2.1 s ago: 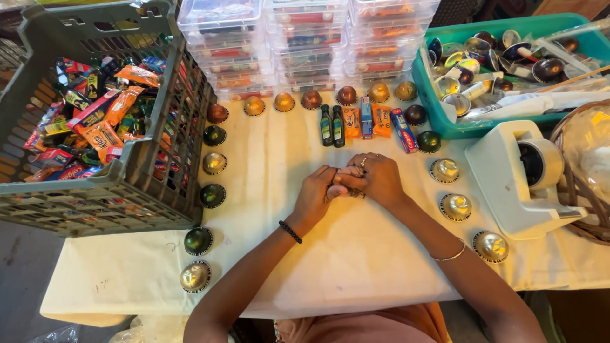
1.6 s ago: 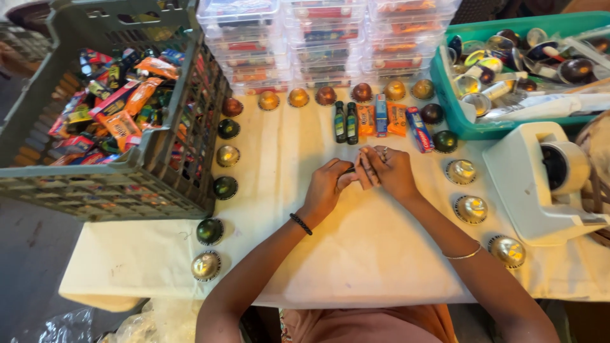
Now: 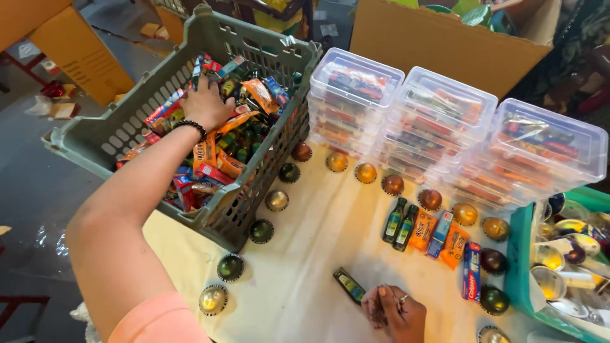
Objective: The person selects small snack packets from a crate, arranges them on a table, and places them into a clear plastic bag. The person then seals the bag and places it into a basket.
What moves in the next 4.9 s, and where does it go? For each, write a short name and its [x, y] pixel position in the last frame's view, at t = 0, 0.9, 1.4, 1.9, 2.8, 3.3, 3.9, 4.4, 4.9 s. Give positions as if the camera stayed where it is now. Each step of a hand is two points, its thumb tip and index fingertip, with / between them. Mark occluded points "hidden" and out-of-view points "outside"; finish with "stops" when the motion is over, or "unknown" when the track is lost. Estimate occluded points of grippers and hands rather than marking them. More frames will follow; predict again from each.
small stained pink cloth: [373, 307] hidden hidden [372, 313] [369, 342] [385, 325] [387, 323] [381, 315] [379, 311]
red mini box: hidden [218, 103] [218, 103] [218, 103] [272, 84] [258, 150] hidden hidden hidden
left hand: [233, 99]/[217, 82] [219, 72]/[229, 61] [209, 75]/[211, 63] [211, 41]/[207, 51] [256, 84]/[250, 55] [251, 138]/[254, 128] [276, 109]/[284, 100] [267, 110]/[267, 107] [258, 59]/[247, 46]

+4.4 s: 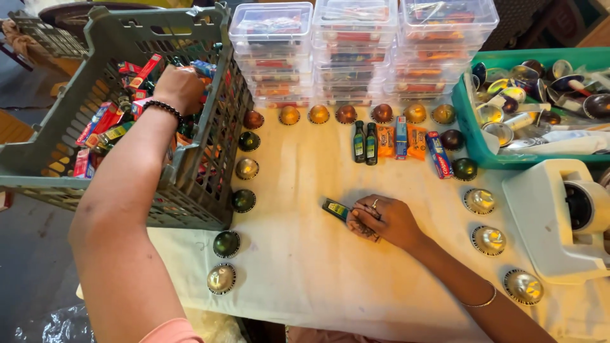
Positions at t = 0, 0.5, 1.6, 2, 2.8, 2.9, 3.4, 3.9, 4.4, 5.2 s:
red and blue mini toothpaste box: hidden [174, 30] [244, 41] [294, 86] [392, 176] [390, 179] [385, 186] [377, 183] [374, 194] [372, 190]
orange snack packet: hidden [168, 45] [245, 15] [274, 101] [316, 169] stops
small stained pink cloth: [359, 225] [357, 223] [366, 225] [363, 225] [371, 211] [373, 209] [359, 221] [357, 212] [399, 193] [368, 214]
left hand: [194, 96]/[193, 94] [165, 43]/[148, 33] [212, 26]/[230, 7] [266, 91]/[264, 83] [374, 179]/[387, 181] [371, 184]/[386, 186] [373, 183]/[380, 191] [369, 179]/[371, 188] [375, 186]/[382, 188] [371, 183]/[384, 182]
right hand: [358, 212]/[358, 208] [359, 210]/[360, 205] [365, 214]/[365, 208] [359, 212]/[359, 211] [371, 203]/[364, 185] [379, 195]/[371, 178] [361, 230]/[357, 221] [366, 220]/[367, 211] [408, 180]/[412, 174] [378, 213]/[374, 209]

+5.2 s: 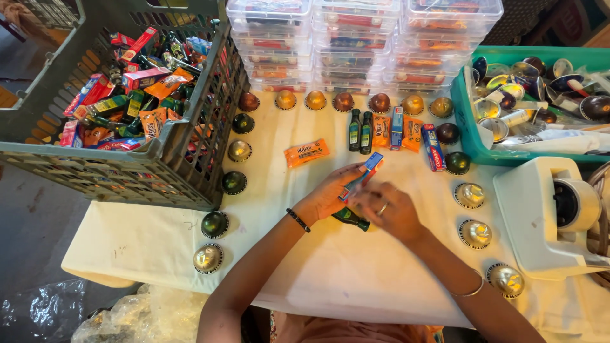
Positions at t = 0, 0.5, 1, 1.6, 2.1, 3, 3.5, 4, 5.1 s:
small stained pink cloth: [356, 200] [376, 180] [389, 166] [390, 171] [377, 184] [364, 198] [355, 200] [350, 202] [346, 202]
right hand: [366, 200]/[361, 194] [378, 183]/[374, 179] [390, 171]/[391, 159] [387, 173]/[386, 166] [380, 188]/[376, 180] [361, 206]/[357, 201] [355, 209]/[349, 204] [356, 209]/[343, 205] [352, 209]/[341, 203]

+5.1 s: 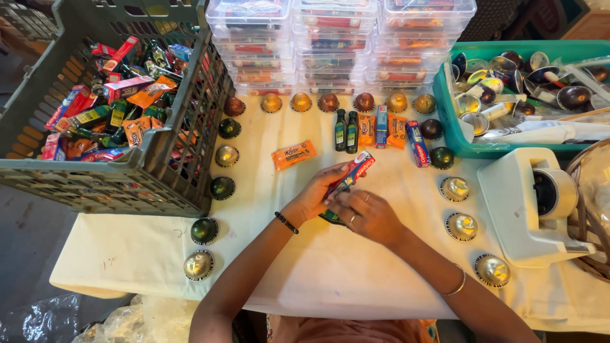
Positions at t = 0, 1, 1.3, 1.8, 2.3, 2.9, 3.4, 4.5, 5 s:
red and blue mini toothpaste box: [349, 177] [353, 175] [361, 192] [355, 190] [355, 183] [347, 192] [348, 189] [364, 182] [366, 182]
small stained pink cloth: [335, 201] [365, 174] [368, 176] [368, 177] [367, 177] hidden hidden hidden hidden
left hand: [344, 166]/[360, 166] [354, 191]/[364, 164] [366, 206]/[366, 188] [350, 206]/[351, 184] [345, 190]/[344, 187] [349, 202]/[345, 185] [341, 203]/[346, 181] [347, 205]/[354, 162] [346, 204]/[357, 166]
right hand: [341, 207]/[330, 202] [366, 180]/[361, 167] [368, 177]/[363, 166] [368, 178]/[363, 166] [364, 175]/[359, 166] [358, 191]/[349, 180] [352, 198]/[341, 193] [357, 203]/[341, 196] [352, 204]/[339, 196]

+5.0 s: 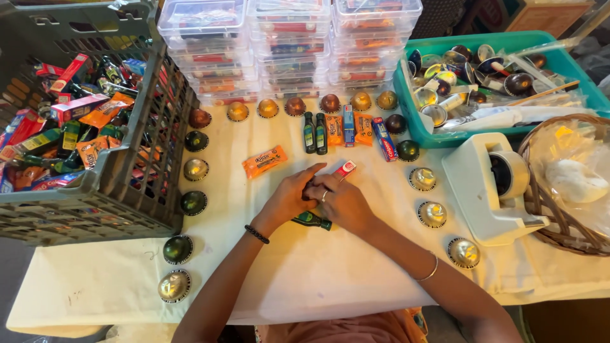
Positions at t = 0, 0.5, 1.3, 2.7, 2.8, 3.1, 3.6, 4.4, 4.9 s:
red and blue mini toothpaste box: [335, 177] [336, 175] [328, 179] [327, 180] [327, 181] [332, 176] [331, 175] [320, 185] [333, 176]
left hand: [318, 201]/[324, 163] [316, 201]/[306, 145] [319, 202]/[320, 161] [319, 202]/[314, 152] [319, 202]/[314, 152] [314, 202]/[315, 152] stops
right hand: [323, 201]/[309, 194] [325, 194]/[314, 187] [326, 190]/[318, 185] [344, 175]/[332, 166] [347, 173]/[338, 163] [318, 201]/[307, 193] [321, 198]/[311, 188] [331, 191]/[317, 185] [328, 197]/[311, 190]

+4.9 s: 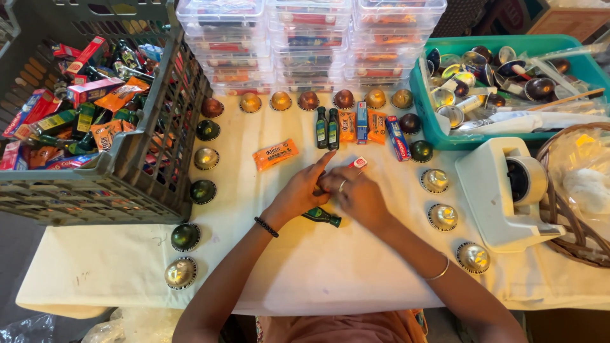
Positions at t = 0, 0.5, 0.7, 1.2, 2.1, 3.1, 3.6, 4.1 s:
red and blue mini toothpaste box: [347, 172] [346, 168] [337, 172] [336, 178] [334, 178] [334, 185] [333, 183] [328, 176]
left hand: [328, 198]/[333, 151] [330, 183]/[331, 152] [327, 180]/[331, 167] [334, 196]/[330, 175] [332, 183]/[325, 169] [334, 181]/[316, 185] [334, 200]/[320, 183] [333, 187]/[328, 175]
right hand: [340, 193]/[324, 185] [347, 184]/[330, 172] [359, 174]/[345, 161] [360, 174]/[346, 161] [352, 180]/[337, 169] [354, 182]/[340, 167] [351, 181]/[338, 168] [343, 186]/[330, 174]

